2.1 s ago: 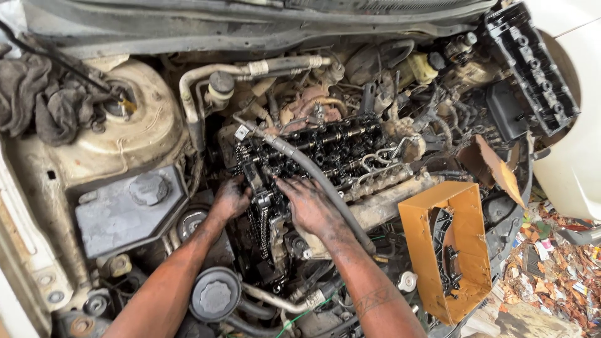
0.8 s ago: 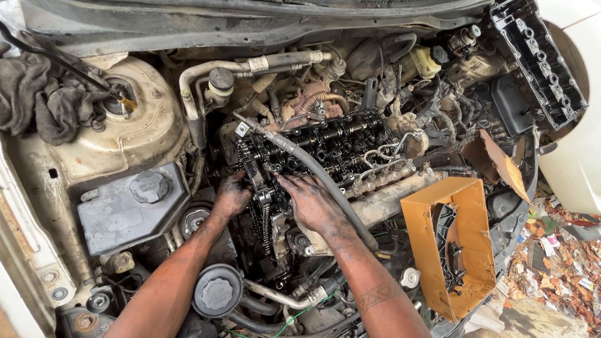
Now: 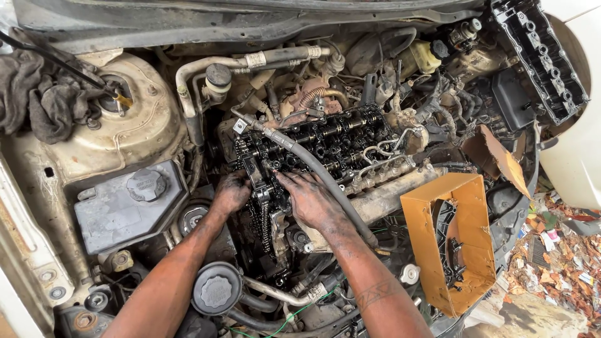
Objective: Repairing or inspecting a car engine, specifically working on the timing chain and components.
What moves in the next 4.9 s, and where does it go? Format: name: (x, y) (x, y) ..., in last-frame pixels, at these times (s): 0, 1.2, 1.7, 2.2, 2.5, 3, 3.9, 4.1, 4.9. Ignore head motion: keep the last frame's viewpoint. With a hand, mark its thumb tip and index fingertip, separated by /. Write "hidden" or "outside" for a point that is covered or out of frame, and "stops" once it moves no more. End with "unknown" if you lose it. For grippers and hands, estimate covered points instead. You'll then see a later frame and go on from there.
small black metal chain tensioner: hidden hidden hidden hidden (232, 200) (351, 287) (472, 265) (488, 280) (488, 280)
left hand: (247, 185)/(243, 170) (244, 190)/(241, 179) (248, 187)/(241, 168) (243, 189)/(240, 195) (240, 203)/(233, 196) (306, 285)/(301, 253) outside/(261, 305) outside/(327, 313) outside
right hand: (295, 192)/(279, 172) (298, 194)/(279, 174) (296, 193)/(279, 173) (297, 193)/(279, 174) (287, 198)/(280, 178) (354, 287)/(352, 276) (468, 270)/(460, 257) (474, 326)/(446, 296) outside

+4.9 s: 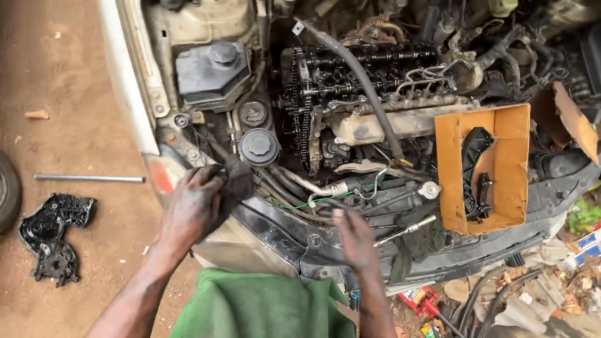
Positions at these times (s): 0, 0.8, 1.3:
black wiping rag: (231, 186) (286, 199) (287, 196)
left hand: (218, 196)/(222, 180) (274, 239)/(272, 224) (273, 213)/(279, 194)
right hand: (337, 215)/(332, 208) (291, 183)/(267, 179) (300, 202)/(277, 195)

